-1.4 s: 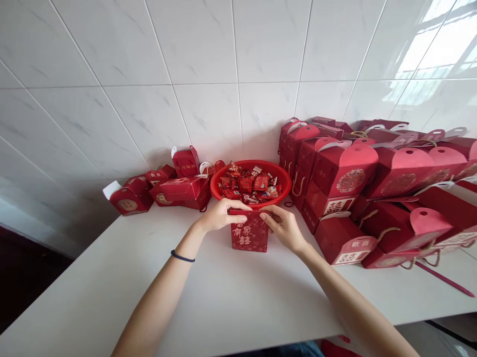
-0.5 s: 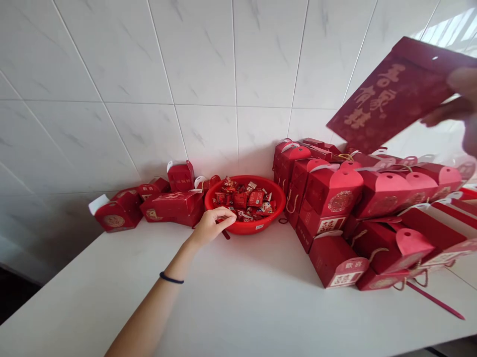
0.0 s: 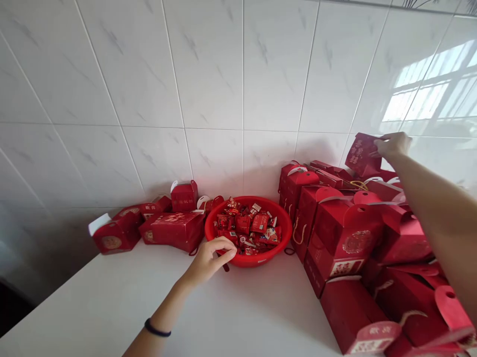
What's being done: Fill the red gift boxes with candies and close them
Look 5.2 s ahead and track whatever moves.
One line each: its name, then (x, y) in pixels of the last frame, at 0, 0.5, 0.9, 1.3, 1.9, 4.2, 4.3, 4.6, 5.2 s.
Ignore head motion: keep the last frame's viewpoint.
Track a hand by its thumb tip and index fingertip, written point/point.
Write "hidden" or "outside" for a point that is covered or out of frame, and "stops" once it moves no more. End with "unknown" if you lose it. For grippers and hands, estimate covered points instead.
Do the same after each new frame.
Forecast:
red gift box with gold characters: (364, 156) (353, 163) hidden hidden hidden hidden hidden hidden hidden
small red gift box with rounded flaps: (116, 233) (116, 233) (116, 233) (116, 233) (116, 233) hidden (227, 272) (251, 302) (244, 320)
right hand: (371, 143)/(372, 146) (355, 147)/(357, 151) (348, 161)/(351, 165) (353, 164)/(353, 164) (330, 130)/(330, 127) (259, 293)/(254, 291) (269, 281)/(263, 279) (270, 288)/(269, 267) (251, 317)/(245, 310)

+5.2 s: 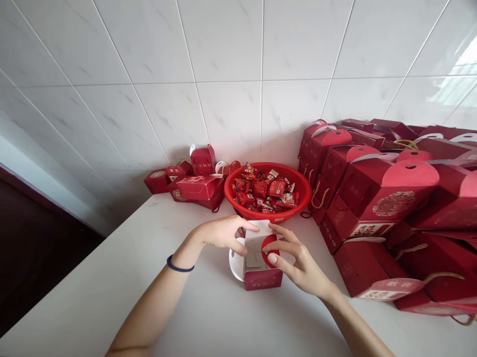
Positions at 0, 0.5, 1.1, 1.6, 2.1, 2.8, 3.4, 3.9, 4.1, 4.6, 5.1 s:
bunch of red wrapped candies: hidden hidden hidden hidden (277, 189) (271, 191) (284, 184) (286, 183) (285, 181) (284, 186) (282, 188)
red and white snack packet: hidden hidden hidden hidden hidden hidden hidden (270, 174) (271, 177) (277, 175) (279, 163)
left hand: (248, 256)/(263, 240) (244, 265)/(255, 249) (244, 251)/(246, 237) (246, 189)/(251, 187) (257, 183)/(258, 179) (269, 188)/(267, 184) (261, 162)/(264, 166) (266, 179)/(271, 173) (268, 183)/(270, 174) (274, 180)/(274, 180) (279, 166)/(277, 173)
right hand: (268, 257)/(261, 253) (273, 266)/(280, 247) (281, 242)/(284, 235) (274, 185)/(274, 186) (270, 186)/(271, 185) (271, 183)/(273, 183) (287, 170)/(289, 173) (287, 171)/(290, 170) (286, 171)/(290, 170) (286, 171)/(288, 170) (280, 172)/(282, 171)

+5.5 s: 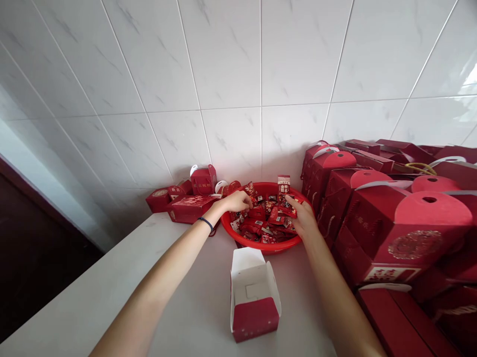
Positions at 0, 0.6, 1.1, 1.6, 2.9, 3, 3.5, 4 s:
bunch of red wrapped candies: (282, 215) (282, 215) (281, 215) (281, 219) (229, 265) (228, 267) (219, 330) (219, 330)
red and white snack packet: (283, 187) (283, 187) (282, 187) (282, 188) (215, 219) (215, 219) (234, 237) (246, 254)
left hand: (248, 207)/(253, 209) (256, 217)/(261, 211) (253, 213)/(265, 210) (261, 221)/(263, 214) (220, 215)/(218, 225) (220, 215)/(219, 225) (241, 231)/(233, 243) (252, 244)/(249, 251)
right hand: (281, 195)/(286, 193) (282, 195)/(286, 193) (282, 195)/(286, 194) (280, 193)/(285, 194) (237, 251)/(251, 257) (238, 254)/(249, 262) (247, 231)/(257, 224) (246, 242)/(245, 219)

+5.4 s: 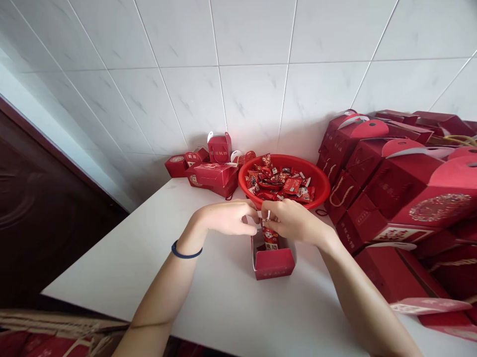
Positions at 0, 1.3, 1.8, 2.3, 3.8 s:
small red gift box with rounded flaps: (273, 255) (276, 261) (280, 263) (279, 262) (300, 259)
red and white snack packet: (270, 234) (275, 256) hidden hidden hidden
left hand: (255, 231)/(260, 231) (259, 252)/(260, 238) (255, 270)/(267, 252) (276, 256)/(293, 245) (293, 263)/(282, 260)
right hand: (270, 221)/(266, 223) (289, 275)/(273, 242) (291, 255)/(298, 232) (287, 266)/(284, 249) (292, 268)/(297, 244)

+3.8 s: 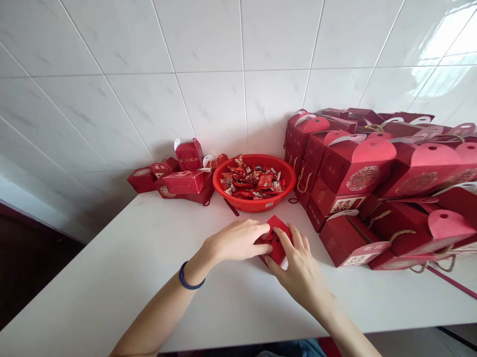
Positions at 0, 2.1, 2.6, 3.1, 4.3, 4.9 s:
red gift box with dark cord handles: (189, 155) (189, 155) (189, 155) (189, 155) (263, 207) (271, 232)
left hand: (269, 247)/(260, 247) (265, 240)/(268, 234) (219, 182)/(220, 179) (184, 151)/(185, 144) (235, 205)/(242, 215) (245, 244)/(253, 252)

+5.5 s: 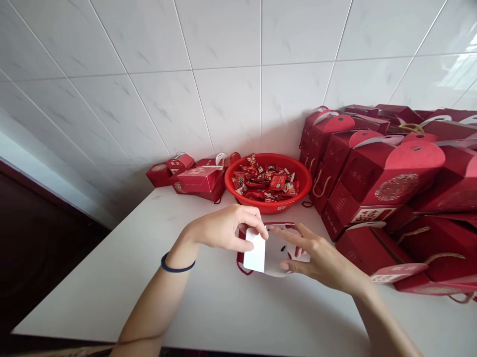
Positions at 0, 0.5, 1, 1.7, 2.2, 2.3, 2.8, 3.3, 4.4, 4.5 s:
red gift box with dark cord handles: (274, 249) (255, 246) (259, 238) stops
orange-red square candy packet: hidden hidden hidden hidden (274, 181) (274, 180) (272, 165) (291, 157) stops
left hand: (251, 246)/(266, 243) (226, 246)/(254, 212) (240, 245)/(256, 215) (246, 214)/(251, 201) (253, 193)/(257, 191) (258, 188)/(262, 185) (269, 165)/(268, 171) (264, 172)/(268, 171) (272, 180)/(273, 172) (270, 183)/(274, 177)
right hand: (282, 261)/(272, 231) (269, 268)/(272, 228) (275, 251)/(274, 219) (280, 179)/(278, 174) (276, 185)/(271, 181) (276, 180)/(274, 178) (276, 166)/(277, 167) (290, 162)/(293, 161) stops

